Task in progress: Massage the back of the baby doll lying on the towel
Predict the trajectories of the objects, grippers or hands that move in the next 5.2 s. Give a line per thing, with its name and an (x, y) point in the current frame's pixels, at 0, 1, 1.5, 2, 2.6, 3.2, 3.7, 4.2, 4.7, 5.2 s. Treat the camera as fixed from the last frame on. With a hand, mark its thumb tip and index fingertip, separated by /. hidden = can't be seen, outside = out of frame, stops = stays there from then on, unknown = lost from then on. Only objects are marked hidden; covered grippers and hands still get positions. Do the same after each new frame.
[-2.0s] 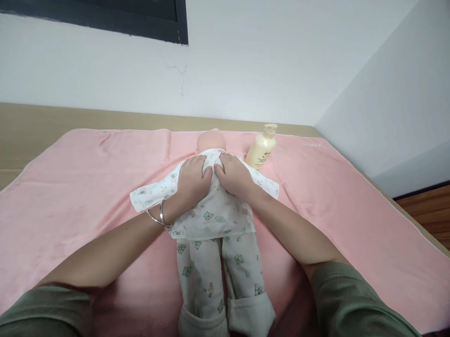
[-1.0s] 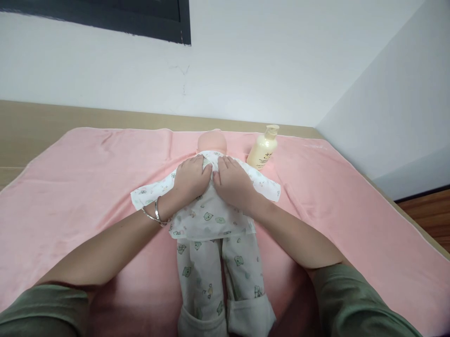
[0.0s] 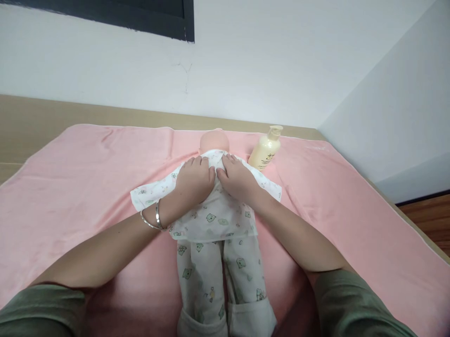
left hand: (210, 168)/(209, 172) (211, 169)/(212, 171) (211, 165)/(210, 159) (207, 167)/(210, 158) (208, 167)/(212, 162) (207, 167)/(212, 161) (218, 152)/(221, 148) (270, 102)/(268, 115) (262, 113)/(264, 123) (216, 124)/(225, 125)
right hand: (220, 168)/(219, 160) (221, 166)/(221, 158) (220, 164)/(221, 157) (223, 165)/(214, 149) (218, 172)/(207, 159) (215, 178)/(210, 163) (280, 168)/(264, 146) (289, 141)/(284, 124) (280, 139)/(271, 137) (273, 137)/(269, 129)

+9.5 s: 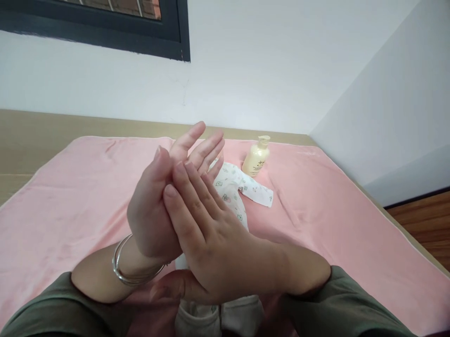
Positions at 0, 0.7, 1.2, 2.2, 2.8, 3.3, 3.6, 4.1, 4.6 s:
baby doll in white patterned pajamas: (234, 200) (234, 200) (234, 200) (209, 214) (209, 209) stops
left hand: (160, 142)/(204, 124) (171, 142)/(201, 129) (176, 147)/(202, 133) (199, 174)/(202, 159) (200, 168)/(204, 157) stops
right hand: (144, 291)/(154, 192) (152, 272)/(162, 170) (160, 256)/(162, 178) (209, 171)/(211, 157) (210, 171)/(205, 157) (212, 173)/(203, 164) (215, 171)/(220, 158) (214, 169)/(222, 155) (213, 167)/(215, 153)

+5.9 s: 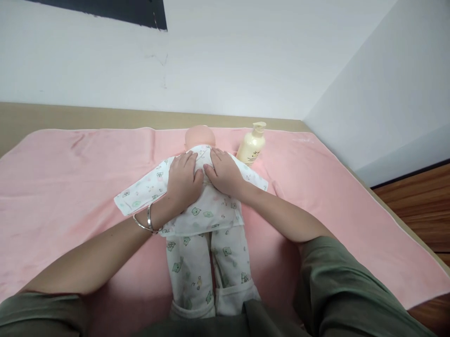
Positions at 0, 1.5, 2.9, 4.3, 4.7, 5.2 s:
left hand: (199, 169)/(199, 154) (197, 167)/(200, 157) (201, 172)/(199, 157) (195, 160)/(196, 159) (199, 170)/(204, 165) (195, 162)/(197, 162)
right hand: (206, 163)/(208, 150) (200, 159)/(208, 154) (207, 159)/(210, 150) (206, 169)/(205, 154) (204, 160)/(207, 156) (204, 165)/(203, 157)

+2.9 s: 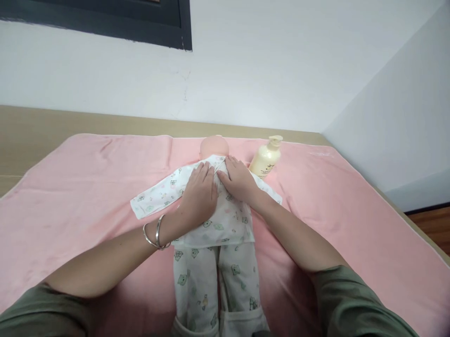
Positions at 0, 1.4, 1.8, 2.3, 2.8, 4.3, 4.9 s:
left hand: (213, 182)/(212, 166) (207, 169)/(208, 168) (211, 180)/(215, 175) (207, 171)/(209, 171) (208, 173)/(208, 165) (207, 168)/(208, 172) (208, 175)/(211, 176)
right hand: (219, 169)/(223, 160) (217, 179)/(217, 164) (216, 169)/(219, 165) (216, 174)/(215, 167) (217, 171)/(218, 160) (215, 187)/(214, 170) (216, 179)/(221, 163)

